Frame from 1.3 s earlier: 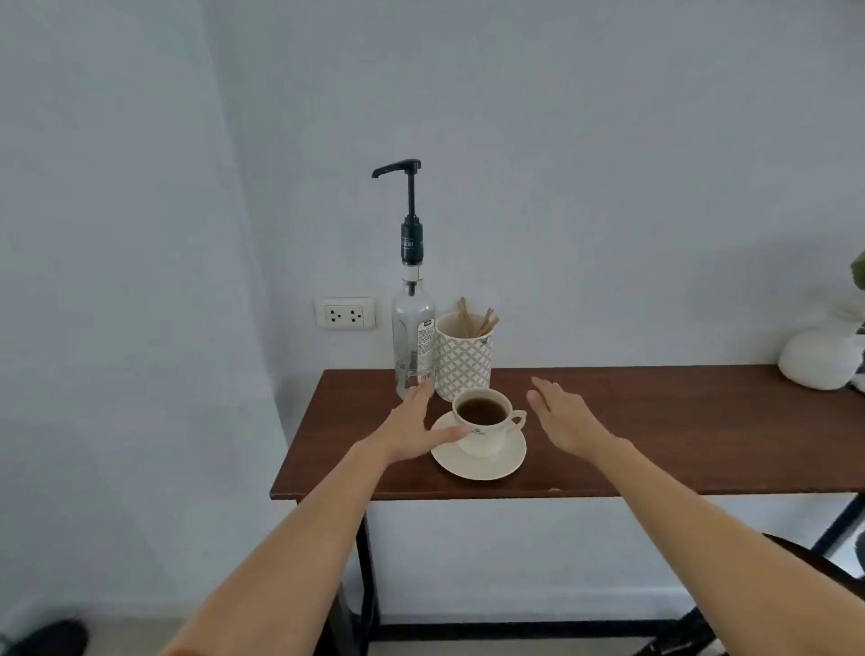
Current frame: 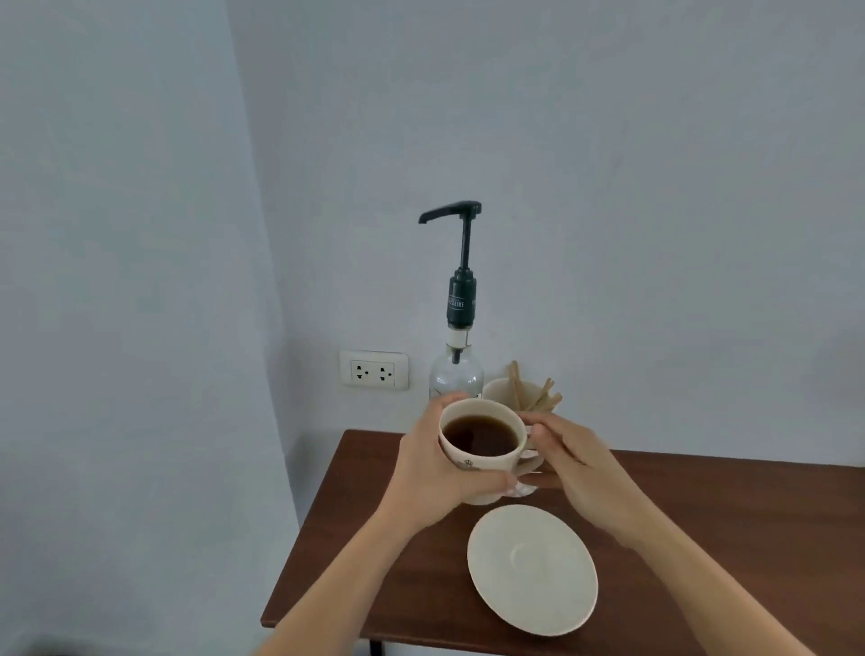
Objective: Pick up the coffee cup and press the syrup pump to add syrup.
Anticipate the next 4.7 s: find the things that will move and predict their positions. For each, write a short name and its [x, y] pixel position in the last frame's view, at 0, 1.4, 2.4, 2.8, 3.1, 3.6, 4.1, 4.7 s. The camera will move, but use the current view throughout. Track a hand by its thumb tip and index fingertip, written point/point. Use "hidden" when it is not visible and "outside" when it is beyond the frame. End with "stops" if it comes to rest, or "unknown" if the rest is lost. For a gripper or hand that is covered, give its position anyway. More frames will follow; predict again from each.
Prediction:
white coffee cup: [482, 448] [416, 275] [416, 270] [415, 272] [414, 274] [415, 278] [417, 291] [506, 445]
left hand: [510, 487]/[476, 406] [450, 282]/[412, 242] [451, 277]/[415, 237] [449, 278]/[415, 239] [447, 280]/[414, 241] [451, 288]/[413, 244] [453, 303]/[415, 255] [533, 483]/[491, 400]
right hand: [534, 428]/[502, 422] [449, 207]/[445, 217] [449, 201]/[443, 212] [451, 205]/[444, 218] [450, 211]/[447, 223] [451, 219]/[450, 232] [485, 237]/[483, 287] [560, 416]/[523, 413]

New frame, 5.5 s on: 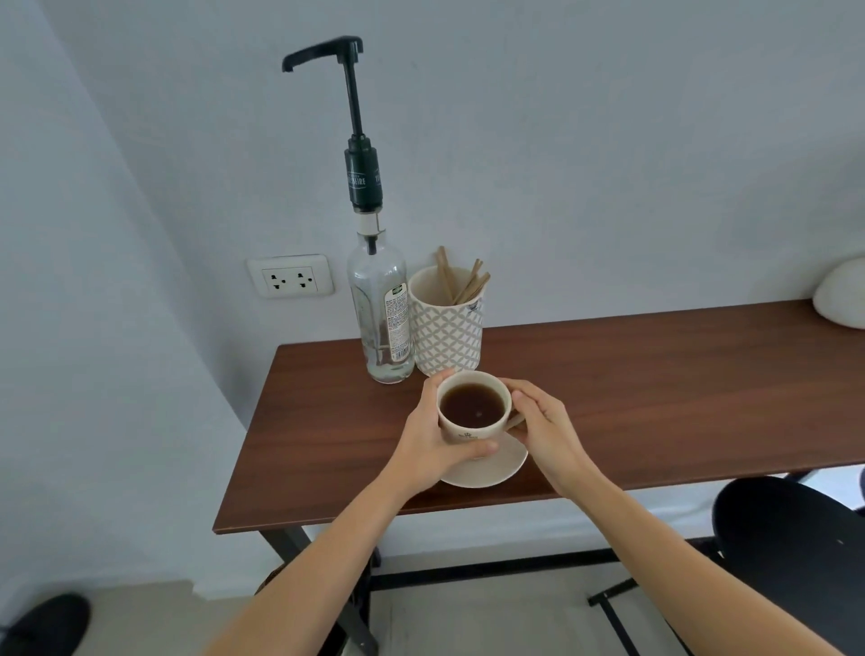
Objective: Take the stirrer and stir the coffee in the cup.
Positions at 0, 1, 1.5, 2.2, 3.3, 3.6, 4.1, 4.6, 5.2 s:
wooden stirrer: hidden [455, 266] [464, 270] [478, 378] [506, 385] [498, 365] [499, 393] [477, 380] [484, 382]
right hand: [518, 394]/[488, 384] [457, 241]/[472, 254] [467, 246]/[477, 234] [488, 355]/[502, 356] [509, 336]/[512, 340] [503, 327]/[504, 332] [505, 340]/[507, 344] [494, 342]/[493, 343] [504, 335]/[506, 335]

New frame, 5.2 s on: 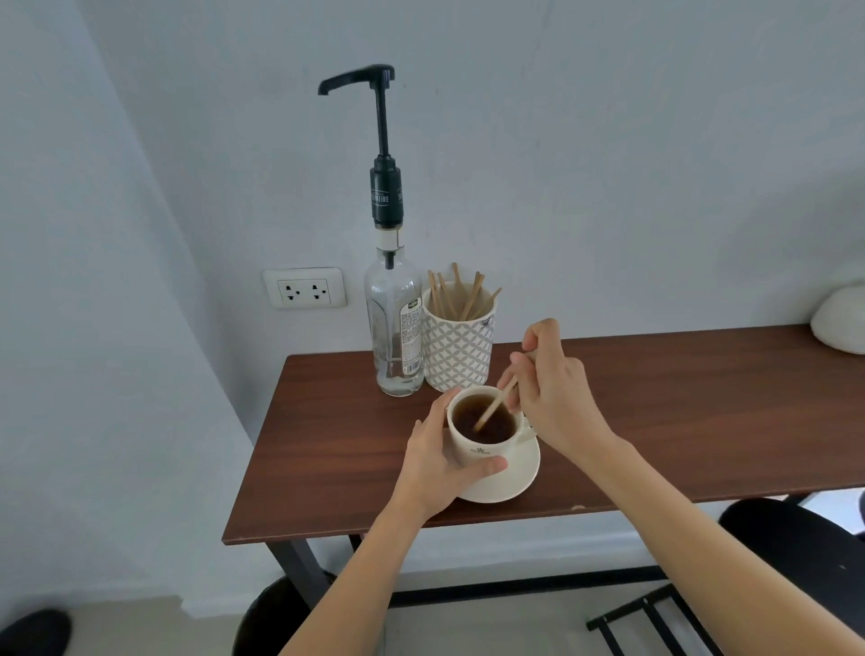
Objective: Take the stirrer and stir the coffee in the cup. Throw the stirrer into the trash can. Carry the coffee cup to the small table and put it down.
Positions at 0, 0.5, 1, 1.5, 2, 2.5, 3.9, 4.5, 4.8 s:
wooden stirrer: [500, 398] [518, 399] [537, 362] [547, 360] [544, 343] [197, 495] hidden hidden hidden
left hand: [510, 460]/[475, 386] [511, 460]/[476, 389] [509, 460]/[475, 387] [512, 460]/[474, 388] [384, 402]/[348, 364] [125, 418]/[92, 395] [334, 413]/[322, 364] [468, 431]/[450, 387] [484, 461]/[440, 394]
right hand: [520, 352]/[523, 352] [527, 351]/[527, 351] [571, 319]/[580, 328] [583, 321]/[587, 332] [601, 328]/[629, 319] [245, 471]/[234, 464] [476, 445]/[475, 439] [537, 418]/[520, 408] [539, 426]/[525, 415]

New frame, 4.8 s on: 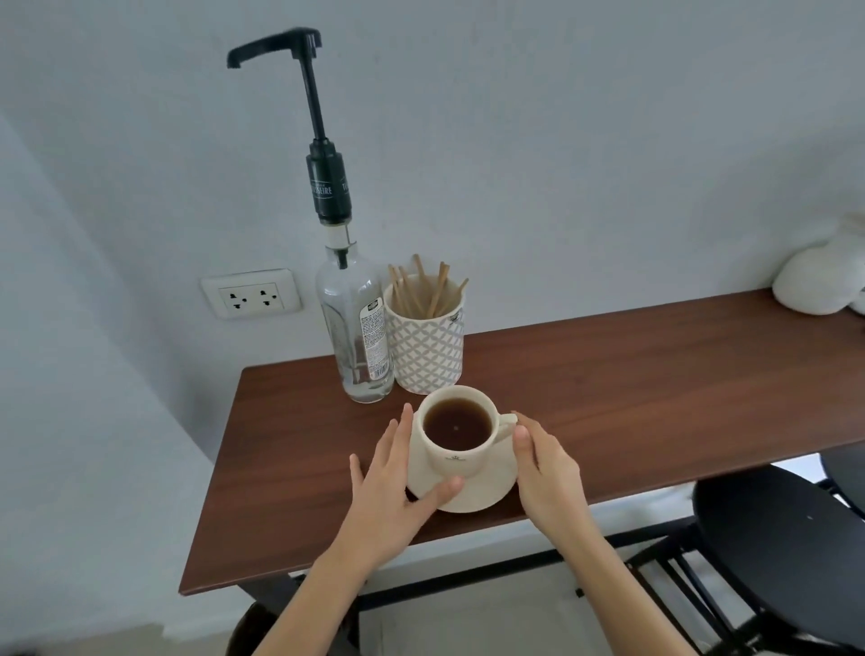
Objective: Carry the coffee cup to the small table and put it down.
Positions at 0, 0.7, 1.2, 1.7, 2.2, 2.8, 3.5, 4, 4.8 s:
white coffee cup: [457, 431] [462, 456] [471, 486] [443, 578] outside hidden hidden hidden hidden
white saucer: [461, 464] [465, 483] [473, 512] [449, 596] outside hidden hidden hidden hidden
left hand: [463, 472]/[411, 399] [444, 512]/[410, 434] [453, 552]/[413, 467] outside/[386, 587] outside unknown
right hand: [519, 424]/[503, 412] [496, 508]/[515, 480] [502, 543]/[518, 486] [504, 611]/[500, 536] outside unknown

